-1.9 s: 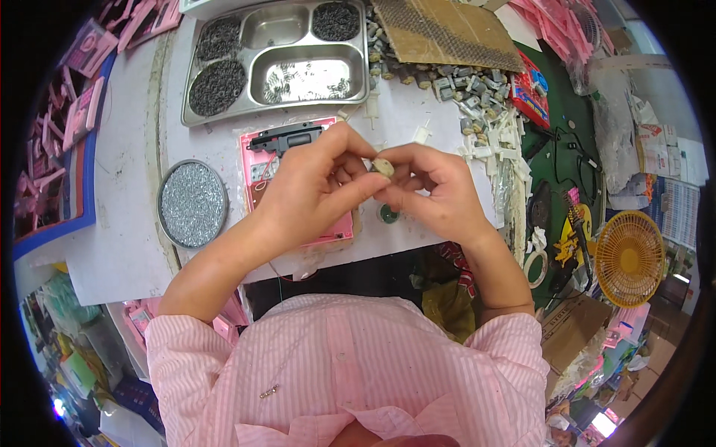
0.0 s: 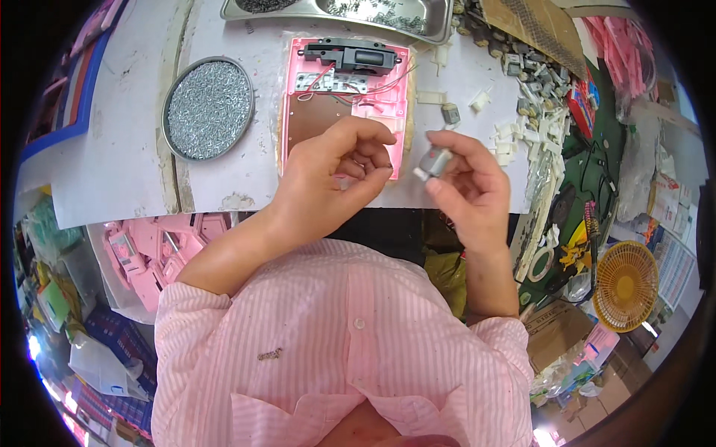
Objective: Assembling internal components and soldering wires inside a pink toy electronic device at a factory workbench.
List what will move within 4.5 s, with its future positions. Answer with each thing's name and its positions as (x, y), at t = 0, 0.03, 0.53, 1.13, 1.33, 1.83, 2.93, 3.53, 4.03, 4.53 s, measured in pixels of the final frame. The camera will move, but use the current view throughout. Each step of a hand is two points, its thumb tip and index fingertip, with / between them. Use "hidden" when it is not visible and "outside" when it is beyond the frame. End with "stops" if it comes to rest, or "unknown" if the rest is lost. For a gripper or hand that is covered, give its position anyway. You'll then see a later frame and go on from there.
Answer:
small silver motor: (434, 162) (427, 162) (406, 165) (391, 175) (390, 172) (456, 127) hidden (388, 89) stops
left hand: (379, 173)/(387, 144) (381, 174)/(387, 140) (379, 181)/(379, 140) (367, 175)/(365, 162) (365, 175)/(367, 162) (384, 107)/(383, 99) (346, 88)/(347, 75) (324, 88)/(323, 56) (373, 101)/(374, 99) (374, 102)/(376, 93)
right hand: (423, 182)/(425, 135) (416, 183)/(418, 132) (395, 183)/(401, 138) (390, 185)/(395, 166) (391, 183)/(394, 168) (449, 141)/(462, 121) (365, 96)/(367, 86) (387, 106)/(392, 101) (410, 117)/(416, 105) (593, 255)/(588, 258)

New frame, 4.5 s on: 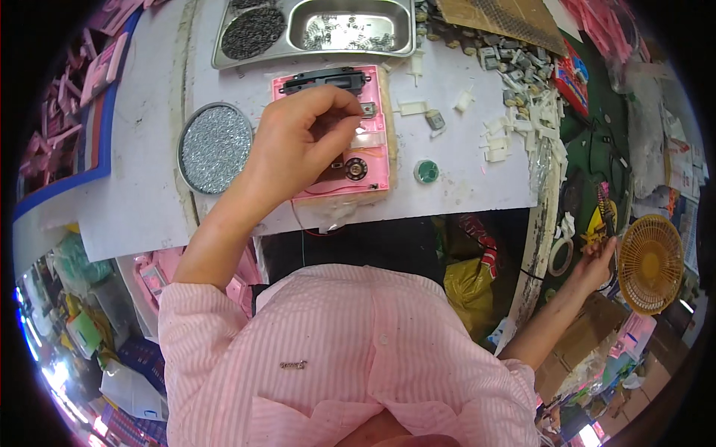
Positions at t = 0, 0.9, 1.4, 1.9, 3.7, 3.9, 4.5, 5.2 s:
black soldering iron: (610, 229) (443, 162) (436, 160) (451, 158) (460, 154) (474, 154) (379, 87) (340, 87)
thin red wire: (268, 119) (268, 119) (268, 119) (268, 119) (268, 119) (278, 115) (303, 107) (338, 97)
left hand: (353, 124)/(354, 115) (363, 120)/(362, 111) (363, 121)/(362, 112) (363, 120)/(362, 112) (366, 111)/(364, 99) (311, 120)/(304, 103) (339, 113)/(336, 109) (327, 106)/(334, 110)
right hand: (613, 238)/(609, 242) (435, 175)/(452, 160) (428, 172)/(444, 159) (447, 169)/(463, 156) (446, 163)/(462, 148) (464, 162)/(480, 149) (379, 110)/(388, 70) (343, 103)/(346, 62)

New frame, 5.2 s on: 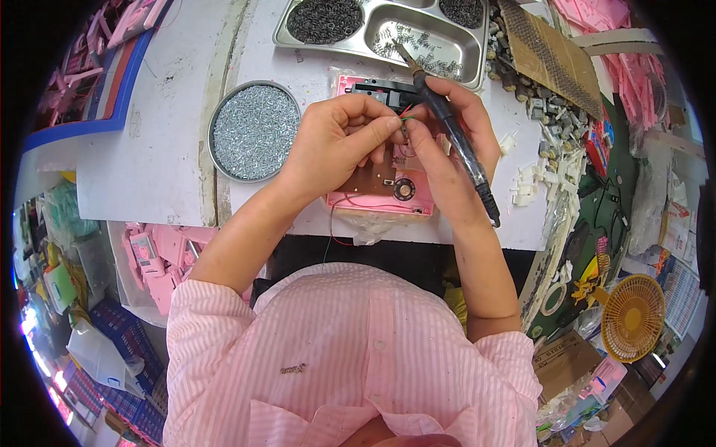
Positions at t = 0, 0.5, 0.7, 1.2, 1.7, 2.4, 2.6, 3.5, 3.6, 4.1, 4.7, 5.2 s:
black soldering iron: (447, 121) (465, 123) (454, 119) (493, 180) (474, 182) (478, 183) (477, 181) (474, 172) (474, 174) (474, 177) (472, 172) (488, 185)
thin red wire: (404, 114) (412, 122) (408, 121) (400, 112) (395, 110) (395, 111) (396, 111) (387, 113) stops
left hand: (394, 121)/(396, 125) (396, 131)/(391, 129) (395, 132)/(390, 130) (391, 123)/(385, 115) (386, 118)/(382, 109) stops
right hand: (412, 123)/(427, 84) (425, 128)/(447, 89) (417, 126)/(435, 87) (470, 172)/(490, 153) (448, 175)/(465, 159) (451, 180)/(464, 165) (450, 179)/(464, 162) (445, 169)/(459, 153) (447, 171)/(461, 155) (447, 174)/(459, 159) (445, 170)/(457, 155) (461, 179)/(476, 165)

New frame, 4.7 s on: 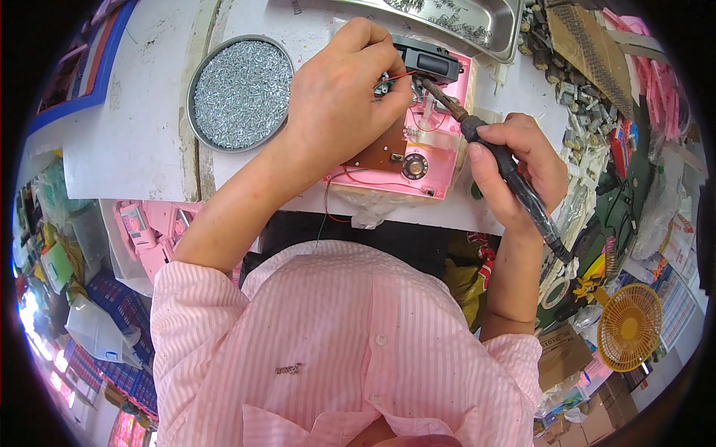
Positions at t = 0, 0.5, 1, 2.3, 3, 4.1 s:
black soldering iron: (499, 156) (516, 174) (523, 177) (500, 163) (505, 166) (559, 203)
left hand: (402, 81)/(391, 72) (400, 79)/(390, 71) (399, 80)/(390, 70) (396, 79)/(391, 69) (399, 79)/(389, 70) (428, 107)/(430, 93)
right hand: (467, 149)/(483, 134) (485, 163)/(505, 149) (500, 166)/(518, 153) (470, 154)/(487, 138) (475, 158)/(494, 142) (540, 193)/(561, 183)

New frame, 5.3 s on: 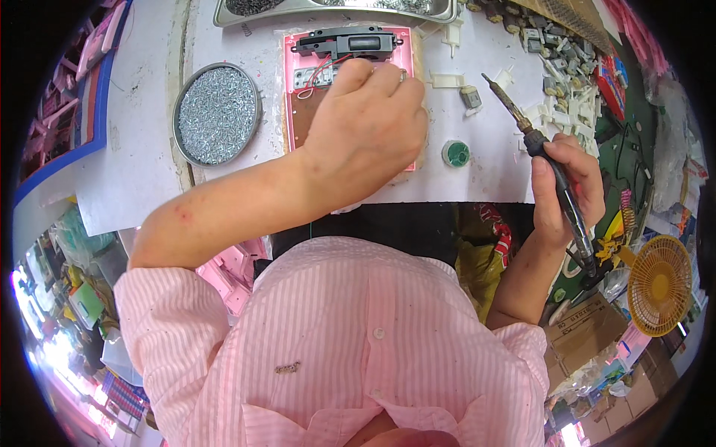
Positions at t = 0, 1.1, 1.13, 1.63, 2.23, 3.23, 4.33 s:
black soldering iron: (552, 170) (497, 202) (494, 202) (476, 193) (496, 201) (567, 210) (629, 240)
left hand: (394, 128)/(397, 123) (377, 134)/(383, 124) (377, 134)/(382, 125) (377, 136)/(383, 126) (372, 141)/(382, 129) (364, 146)/(376, 137) (365, 136)/(389, 114)
right hand: (530, 157)/(549, 144) (480, 190)/(490, 174) (476, 194)/(484, 180) (454, 187)/(460, 174) (477, 195)/(486, 178) (558, 197)/(564, 186) (616, 248)/(607, 235)

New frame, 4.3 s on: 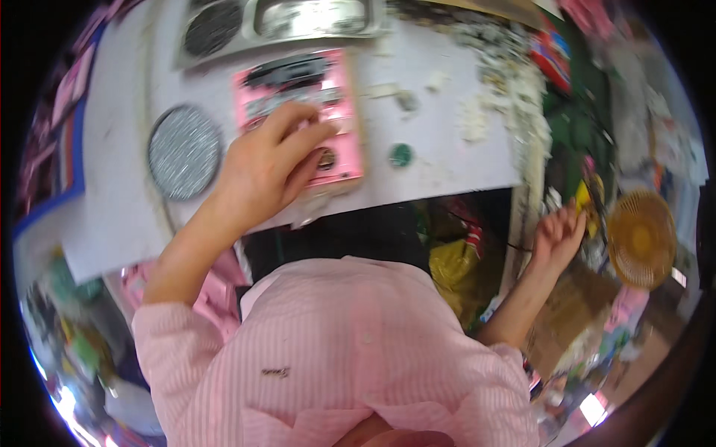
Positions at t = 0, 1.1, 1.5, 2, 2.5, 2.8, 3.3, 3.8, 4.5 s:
left hand: (314, 153)/(330, 130) (305, 110)/(309, 92) (315, 111)/(318, 98) (314, 114)/(324, 93) (314, 112)/(327, 92) (314, 112)/(322, 95) (314, 152)/(322, 107) (289, 189)/(318, 124) (286, 162)/(301, 110)
right hand: (584, 213)/(572, 202) (337, 95)/(359, 94) (342, 92)/(361, 92) (347, 93)/(360, 83) (356, 84)/(363, 92) (348, 89)/(362, 93) (383, 94)/(389, 88) outside unknown

